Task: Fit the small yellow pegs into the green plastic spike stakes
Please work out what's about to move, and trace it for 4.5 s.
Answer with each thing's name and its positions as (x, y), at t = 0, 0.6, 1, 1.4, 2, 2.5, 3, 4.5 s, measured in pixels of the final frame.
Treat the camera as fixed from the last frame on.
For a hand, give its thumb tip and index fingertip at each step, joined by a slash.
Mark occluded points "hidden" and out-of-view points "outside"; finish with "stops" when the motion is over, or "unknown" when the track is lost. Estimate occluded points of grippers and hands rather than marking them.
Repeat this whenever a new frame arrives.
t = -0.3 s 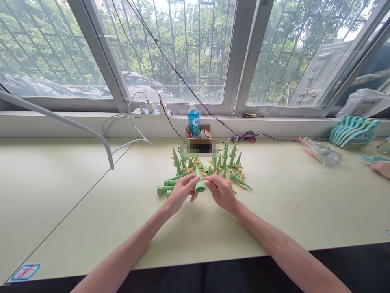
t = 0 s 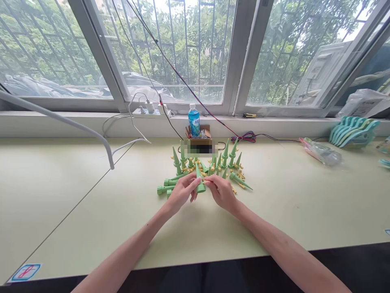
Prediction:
left hand: (202, 178)/(200, 186) (205, 185)/(207, 182) (203, 183)/(208, 180) (202, 180)/(205, 175) (200, 176)/(197, 189) (202, 179)/(198, 187) (206, 185)/(203, 183) (199, 177)/(199, 191)
right hand: (208, 182)/(204, 184) (209, 179)/(214, 190) (209, 178)/(214, 189) (207, 180)/(207, 186) (209, 179)/(205, 180) (209, 179)/(208, 185) (211, 178)/(212, 186) (209, 180)/(205, 185)

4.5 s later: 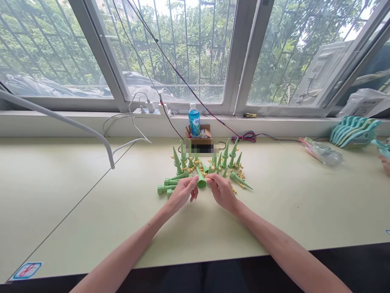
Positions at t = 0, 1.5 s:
left hand: (199, 176)/(199, 190) (203, 179)/(202, 177)

